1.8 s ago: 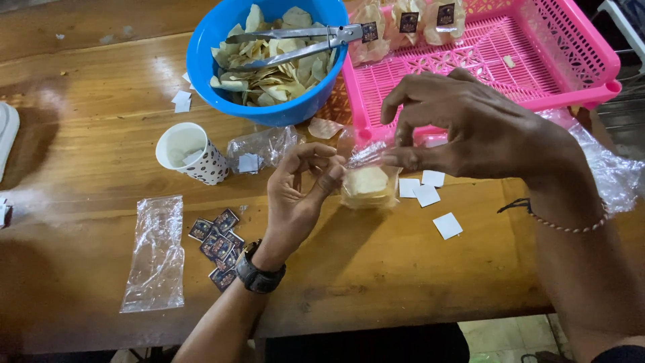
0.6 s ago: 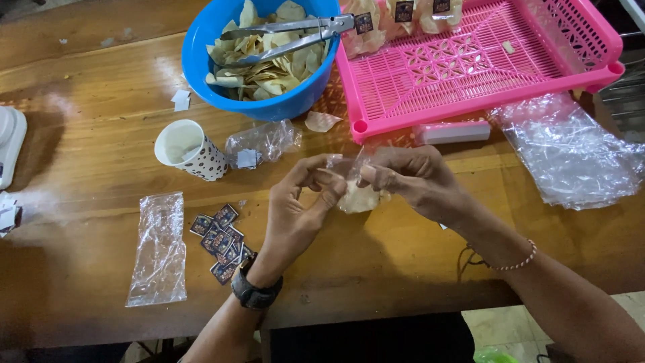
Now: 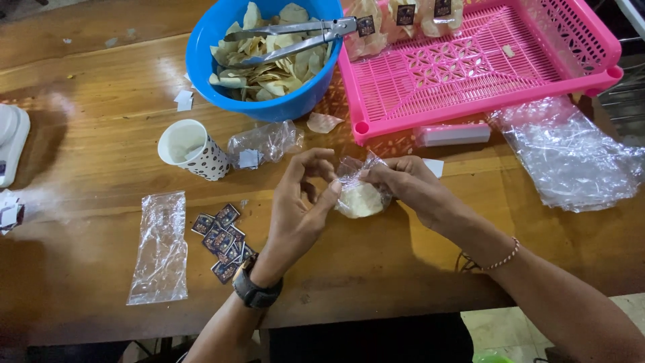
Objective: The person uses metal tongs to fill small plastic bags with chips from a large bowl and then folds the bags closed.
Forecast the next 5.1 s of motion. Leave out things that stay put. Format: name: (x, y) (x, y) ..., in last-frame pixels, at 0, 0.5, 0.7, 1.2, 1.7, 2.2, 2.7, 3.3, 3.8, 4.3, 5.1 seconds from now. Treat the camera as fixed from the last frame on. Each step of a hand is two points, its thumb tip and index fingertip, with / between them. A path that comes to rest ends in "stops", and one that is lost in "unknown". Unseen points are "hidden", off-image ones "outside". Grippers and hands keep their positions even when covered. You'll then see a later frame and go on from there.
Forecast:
small clear bag of chips: (361, 194) (354, 204) (353, 203) (356, 207) (344, 201) (360, 178) (365, 179) (360, 182) (355, 184) (356, 182) (363, 181)
dark square label sticker: hidden hidden hidden hidden hidden hidden hidden hidden hidden (223, 247) (306, 197)
left hand: (341, 185)/(331, 151) (355, 208)/(355, 172) (351, 202)/(353, 176) (343, 199)/(350, 191) (332, 183)/(340, 168) (354, 194)/(347, 175) (358, 193)/(337, 189) (296, 215)/(284, 188) (256, 295)/(233, 275) (227, 245)/(217, 231) (297, 214)/(320, 194)
right hand: (364, 178)/(369, 191) (357, 179)/(370, 199) (378, 175)/(377, 170) (390, 224)/(352, 193) (364, 221)/(352, 198) (366, 160)/(380, 185) (387, 171)/(398, 174) (384, 153)/(384, 149) (374, 160)/(378, 151) (375, 160)/(379, 150) (361, 181)/(347, 182)

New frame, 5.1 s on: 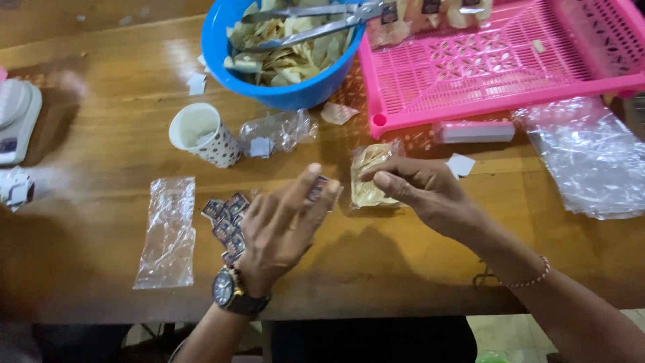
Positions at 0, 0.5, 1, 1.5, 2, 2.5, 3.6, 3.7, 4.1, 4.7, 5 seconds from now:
dark square label sticker: (319, 190) (383, 146) (381, 154) (374, 167) (377, 170) (380, 174) (458, 97) (451, 99) (440, 105) (392, 139) (381, 167)
white square sticker backing paper: hidden hidden hidden hidden hidden (368, 165) hidden hidden (461, 186) (461, 186) hidden
left hand: (309, 207)/(334, 188) (372, 158)/(402, 138) (377, 158)/(378, 146) (374, 164)/(376, 151) (374, 167)/(378, 152) (365, 156)/(382, 154) (430, 201)/(450, 198) (445, 200)/(468, 193) (454, 180)/(454, 173) (386, 141)/(382, 142) (372, 164)/(370, 169)
right hand: (378, 176)/(362, 176) (394, 154)/(385, 152) (389, 156)/(387, 147) (385, 157)/(380, 153) (387, 159)/(380, 155) (390, 164)/(387, 158) (476, 98)/(474, 101) (473, 103)/(469, 105) (461, 108)/(457, 103) (407, 135)/(402, 134) (411, 129)/(409, 129)

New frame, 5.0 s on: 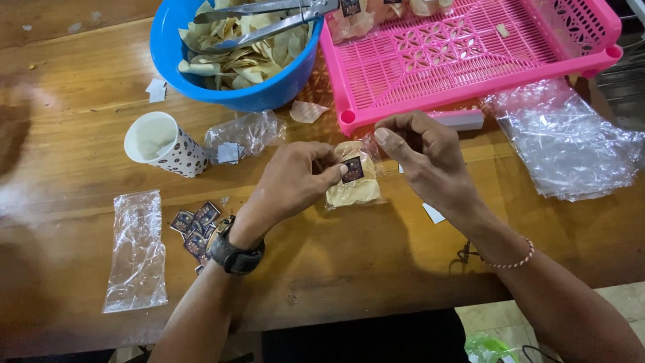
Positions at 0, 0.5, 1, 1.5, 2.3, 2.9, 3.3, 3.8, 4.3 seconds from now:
small clear bag of chips: (354, 175) (354, 177) (351, 177) (348, 176) (345, 179) (348, 180) (348, 186) (350, 180) (364, 161)
dark square label sticker: (352, 169) (352, 171) (350, 171) (346, 170) (348, 172) (351, 172) (351, 174) (348, 188) (364, 172)
left hand: (342, 167)/(341, 173) (344, 170)/(337, 179) (343, 169)/(335, 176) (342, 164)/(326, 139) (342, 164)/(330, 157) (342, 169)/(329, 162) (342, 177)/(330, 161) (346, 190)/(333, 149) (353, 193)/(343, 120)
right hand: (377, 130)/(375, 129) (363, 161)/(362, 155) (357, 170)/(355, 164) (357, 173)/(356, 165) (354, 176)/(353, 166) (353, 174)/(357, 162) (352, 179)/(361, 157) (355, 187)/(349, 158) (365, 171)/(361, 150)

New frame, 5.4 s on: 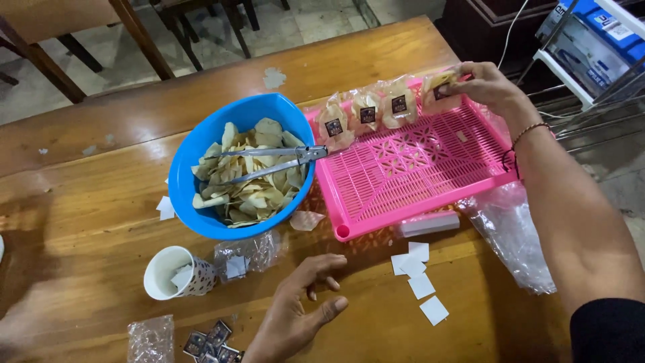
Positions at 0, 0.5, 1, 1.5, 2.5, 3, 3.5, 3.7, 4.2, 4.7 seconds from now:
left hand: (346, 295)/(346, 261) (347, 293)/(347, 261) (349, 294)/(350, 261) (348, 294)/(349, 262) (350, 296)/(351, 266) (359, 301)/(359, 274) (359, 299)/(361, 275) (359, 298)/(361, 275) (359, 302)/(361, 278) (361, 304)/(362, 279)
right hand: (443, 88)/(449, 83) (437, 76)/(439, 80) (441, 78)/(437, 82) (443, 77)/(437, 84) (454, 86)/(450, 88) (487, 199)/(490, 187) (509, 223)/(519, 195) (524, 203)/(532, 188) (539, 197)/(544, 194) (545, 200)/(558, 189)

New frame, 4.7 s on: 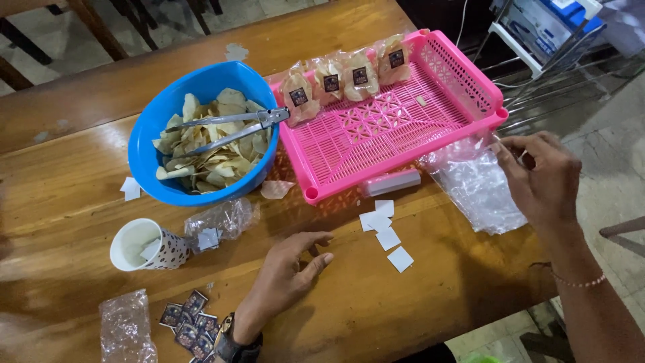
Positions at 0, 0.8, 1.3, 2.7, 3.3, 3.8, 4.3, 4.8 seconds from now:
empty clear plastic bag: (477, 185) (398, 199) (345, 163) (344, 145) (333, 110) (326, 108) (338, 151) (339, 150)
left hand: (331, 257)/(332, 235) (358, 189)/(357, 152) (314, 152)/(312, 140) (320, 165)/(321, 154) (269, 135)/(266, 140) (255, 130)/(260, 127) (282, 148)/(249, 100) (313, 163)/(315, 149)
right hand: (494, 150)/(505, 139) (362, 174)/(357, 167) (369, 146)/(360, 136) (373, 113)/(367, 118) (391, 68)/(389, 77) (388, 77)/(384, 78) (375, 121)/(379, 125) (378, 112)/(374, 119)

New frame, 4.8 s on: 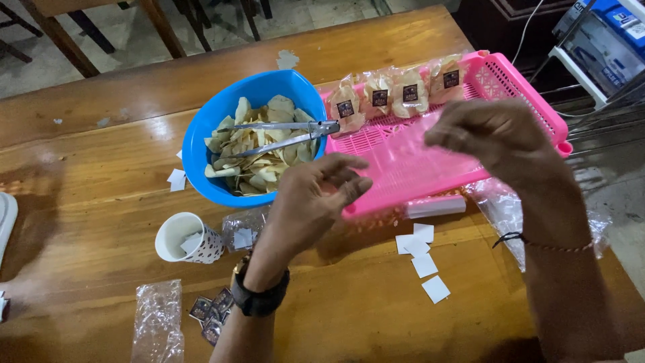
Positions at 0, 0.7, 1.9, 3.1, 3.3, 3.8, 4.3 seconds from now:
empty clear plastic bag: (393, 173) (401, 122) (366, 186) (364, 197) (365, 199) (377, 202) (372, 207)
left hand: (366, 185)/(367, 170) (331, 157)/(332, 165) (366, 165)/(366, 170) (382, 179)/(365, 178) (384, 180)/(364, 181) (367, 170)/(372, 161) (371, 173)/(371, 169)
right hand: (440, 140)/(434, 147) (463, 89)/(462, 102) (403, 163)/(395, 153) (390, 163)/(390, 135) (386, 163)/(388, 150) (387, 165)/(386, 137) (398, 164)/(391, 137)

